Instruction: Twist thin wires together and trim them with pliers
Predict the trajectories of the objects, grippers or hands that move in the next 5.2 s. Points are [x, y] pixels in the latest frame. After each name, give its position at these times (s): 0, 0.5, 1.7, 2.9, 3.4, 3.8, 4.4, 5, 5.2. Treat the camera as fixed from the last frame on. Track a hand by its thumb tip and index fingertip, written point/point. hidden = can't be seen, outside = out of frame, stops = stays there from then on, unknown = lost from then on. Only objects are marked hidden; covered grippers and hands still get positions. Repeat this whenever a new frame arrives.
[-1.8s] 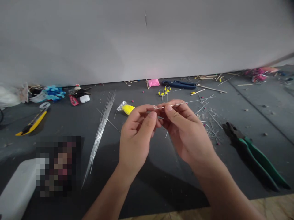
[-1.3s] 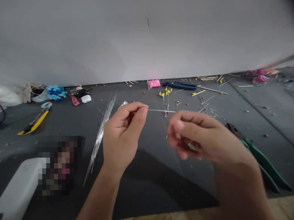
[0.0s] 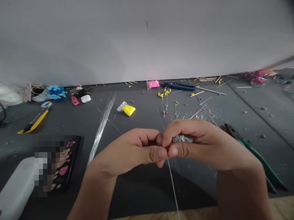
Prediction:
thin silver wires twisted together: [173, 182] [165, 180] [178, 169] [162, 176] [159, 170] [160, 167] [160, 166] [166, 156] [166, 156]
left hand: [176, 152]/[167, 161] [171, 146]/[166, 152] [163, 135]/[162, 136] [163, 146]/[155, 152] [160, 133]/[152, 141] [155, 126]/[151, 132] [155, 123]/[152, 128] [154, 122]/[154, 127] [154, 121]/[154, 127]
right hand: [168, 153]/[164, 154] [166, 143]/[165, 152] [161, 130]/[159, 135] [161, 144]/[158, 145] [155, 130]/[157, 133] [154, 124]/[152, 124] [156, 123]/[153, 127] [157, 122]/[152, 125] [157, 123]/[154, 123]

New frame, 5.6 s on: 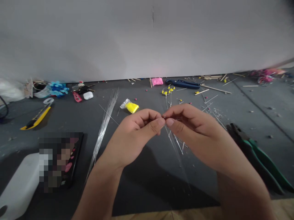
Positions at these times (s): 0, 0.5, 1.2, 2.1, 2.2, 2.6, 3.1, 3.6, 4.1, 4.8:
thin silver wires twisted together: [176, 154] [170, 141] [167, 120] [167, 118] [167, 118] [166, 118] [165, 120] [188, 145] [204, 102] [197, 102]
left hand: [166, 119]/[163, 128] [168, 118]/[166, 125] [166, 119]/[166, 125] [166, 119]/[165, 124] [167, 119]/[166, 125] [165, 119]/[164, 124] [162, 121]/[165, 125] [161, 109]/[161, 115] [166, 111]/[166, 110] [165, 113]/[164, 108]
right hand: [167, 121]/[163, 121] [171, 117]/[167, 124] [170, 115]/[167, 124] [170, 116]/[165, 122] [169, 117]/[166, 123] [167, 121]/[165, 126] [166, 123]/[163, 127] [165, 126]/[160, 114] [179, 106]/[174, 108] [171, 108]/[168, 111]

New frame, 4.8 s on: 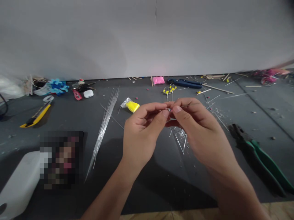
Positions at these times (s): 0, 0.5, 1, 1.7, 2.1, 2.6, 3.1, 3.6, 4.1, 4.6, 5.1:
thin silver wires twisted together: [202, 101] [208, 82] [195, 75] [176, 68] [152, 77] [183, 77] [186, 77] [184, 80] [191, 83] [189, 81] [185, 87]
left hand: [168, 112]/[167, 108] [166, 117]/[168, 117] [167, 118]/[170, 119] [163, 113]/[165, 114] [165, 110]/[165, 115] [171, 118]/[175, 118] [167, 122]/[171, 122] [168, 125]/[172, 124] [168, 125]/[172, 122] [168, 125]/[169, 124] [168, 126]/[169, 126]
right hand: [175, 107]/[171, 110] [174, 109]/[171, 114] [173, 111]/[170, 113] [175, 110]/[171, 105] [164, 118]/[162, 114] [169, 112]/[169, 118] [167, 115]/[167, 119] [168, 115]/[169, 118] [170, 123]/[173, 117] [169, 120]/[173, 115] [172, 120]/[175, 115]

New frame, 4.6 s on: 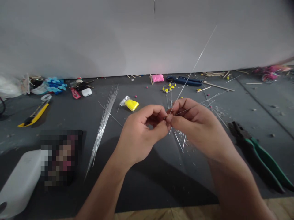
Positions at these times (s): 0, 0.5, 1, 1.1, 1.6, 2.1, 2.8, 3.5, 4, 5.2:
thin silver wires twisted together: [188, 78] [184, 84] [180, 89] [180, 89] [193, 102] [195, 99] [211, 89] [208, 107] [193, 143] [173, 151]
green-handled pliers: [254, 149] [254, 149] [254, 149] [254, 149] [254, 149] [254, 149] [254, 149] [254, 149] [254, 149] outside
left hand: [166, 123]/[168, 122] [167, 125]/[168, 124] [160, 127]/[167, 132] [161, 125]/[168, 132] [166, 111]/[166, 110] [169, 117]/[168, 113] [173, 118]/[172, 110] [174, 115]/[174, 118] [172, 164]/[170, 161] [158, 176]/[156, 171]
right hand: [168, 118]/[172, 113] [170, 118]/[174, 113] [170, 119]/[172, 113] [169, 119]/[172, 111] [170, 111]/[174, 110] [170, 111]/[177, 111] [175, 106]/[178, 108] [211, 105]/[207, 101] [239, 154]/[241, 144] [277, 176]/[268, 171]

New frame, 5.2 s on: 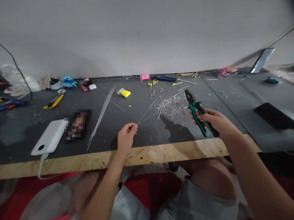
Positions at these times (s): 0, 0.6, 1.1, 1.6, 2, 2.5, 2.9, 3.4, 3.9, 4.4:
thin silver wires twisted together: [147, 113] [142, 91] [138, 94] [146, 99] [148, 100] [145, 102] [147, 103] [146, 101] stops
green-handled pliers: [198, 112] [149, 109] [137, 109] [145, 113] [147, 113] [140, 118] [142, 117] [142, 118] [143, 119] [144, 119]
left hand: [137, 126]/[137, 126] [134, 102]/[135, 102] [127, 109]/[128, 108] [135, 112]/[137, 112] [136, 111]/[137, 111] [133, 111]/[135, 111] [134, 112]/[135, 113] [131, 110]/[133, 111] [133, 112]/[134, 112] [133, 113]/[135, 112]
right hand: [196, 116]/[195, 117] [159, 125]/[156, 121] [149, 130]/[142, 118] [153, 130]/[150, 128] [153, 128]/[152, 128] [151, 136]/[146, 131] [152, 135]/[148, 131] [152, 136]/[151, 135] stops

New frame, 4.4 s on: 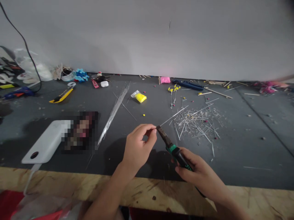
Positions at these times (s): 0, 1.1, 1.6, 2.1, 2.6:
thin silver wires twisted together: [174, 116] [175, 114] [173, 116] [173, 117] [164, 113]
right hand: [179, 168]/[176, 165] [179, 166]/[175, 163] [179, 167]/[179, 169] [180, 169]/[182, 170] [183, 170]/[183, 169]

